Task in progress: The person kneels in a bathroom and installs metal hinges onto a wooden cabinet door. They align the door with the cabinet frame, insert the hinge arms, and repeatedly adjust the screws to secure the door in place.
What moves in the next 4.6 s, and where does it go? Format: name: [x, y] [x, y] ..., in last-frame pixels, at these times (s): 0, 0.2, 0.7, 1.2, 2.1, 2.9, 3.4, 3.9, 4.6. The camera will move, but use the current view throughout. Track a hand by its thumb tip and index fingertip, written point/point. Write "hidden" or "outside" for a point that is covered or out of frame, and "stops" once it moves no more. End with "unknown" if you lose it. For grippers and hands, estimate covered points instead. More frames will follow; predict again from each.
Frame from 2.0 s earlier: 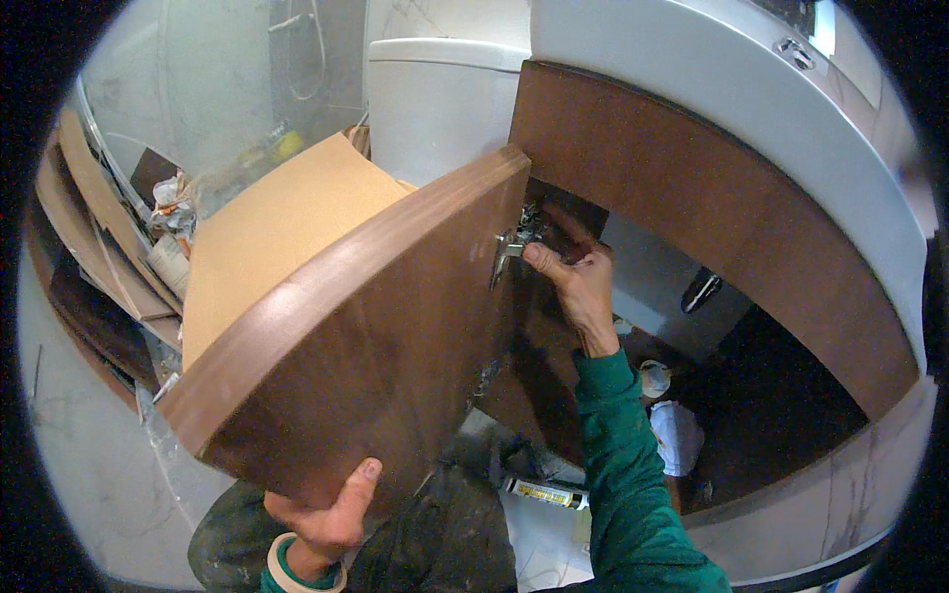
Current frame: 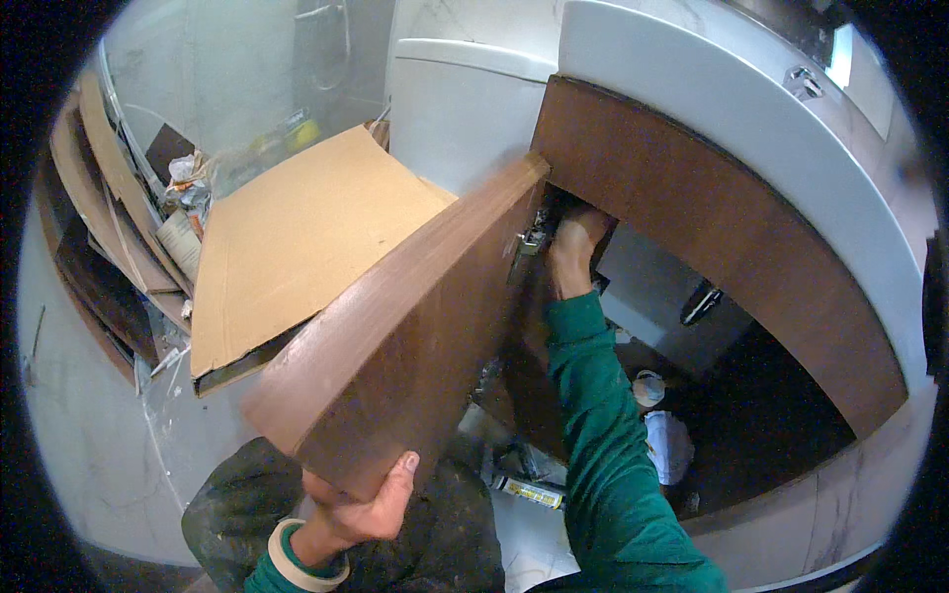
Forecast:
brown wooden cabinet door with hinges: [412, 344] [420, 339] [418, 337] [415, 335] [427, 337] [422, 338] [368, 338] [355, 324] [356, 319]
left hand: [402, 462]/[392, 428] [405, 450]/[392, 440] [406, 453]/[386, 432] [400, 455]/[378, 444] [405, 457]/[391, 426] [403, 445]/[396, 450] [384, 433]/[365, 411] [357, 445]/[292, 421] [371, 450]/[357, 436]
right hand: [568, 187]/[570, 173] [559, 226]/[565, 208] [534, 250]/[550, 217] [562, 229]/[563, 213] [565, 208]/[565, 211] [571, 215]/[558, 221] [561, 290]/[552, 293] [497, 359]/[500, 353] [499, 359]/[503, 354]

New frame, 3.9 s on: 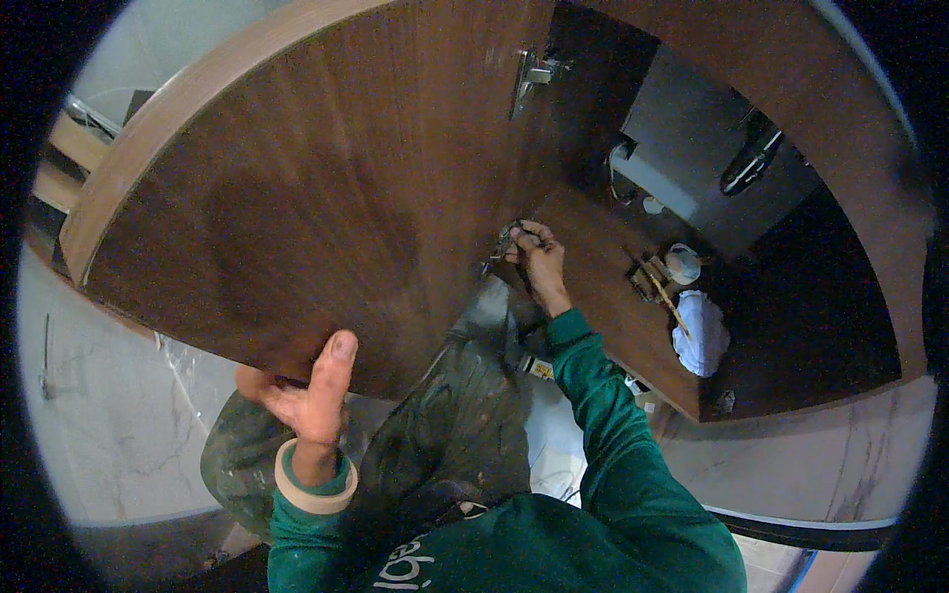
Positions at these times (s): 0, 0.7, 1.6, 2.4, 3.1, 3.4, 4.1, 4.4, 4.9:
brown wooden cabinet door with hinges: [329, 200] [339, 199] [331, 210] [298, 270] [362, 398] [348, 382] [329, 321] [314, 244] [358, 202]
left hand: [348, 345]/[269, 329] [372, 347]/[354, 333] [396, 357]/[387, 354] [369, 452]/[346, 431] [353, 506]/[330, 482] [338, 494]/[314, 471] [320, 460]/[298, 438] [314, 420]/[291, 396] [342, 363]/[297, 314]
right hand: [515, 230]/[519, 223] [518, 230]/[522, 224] [523, 232]/[526, 229] [524, 280]/[526, 271] [491, 357]/[496, 346] [512, 324]/[524, 258] [506, 229]/[558, 143] [539, 149]/[589, 87] [549, 106]/[589, 70]

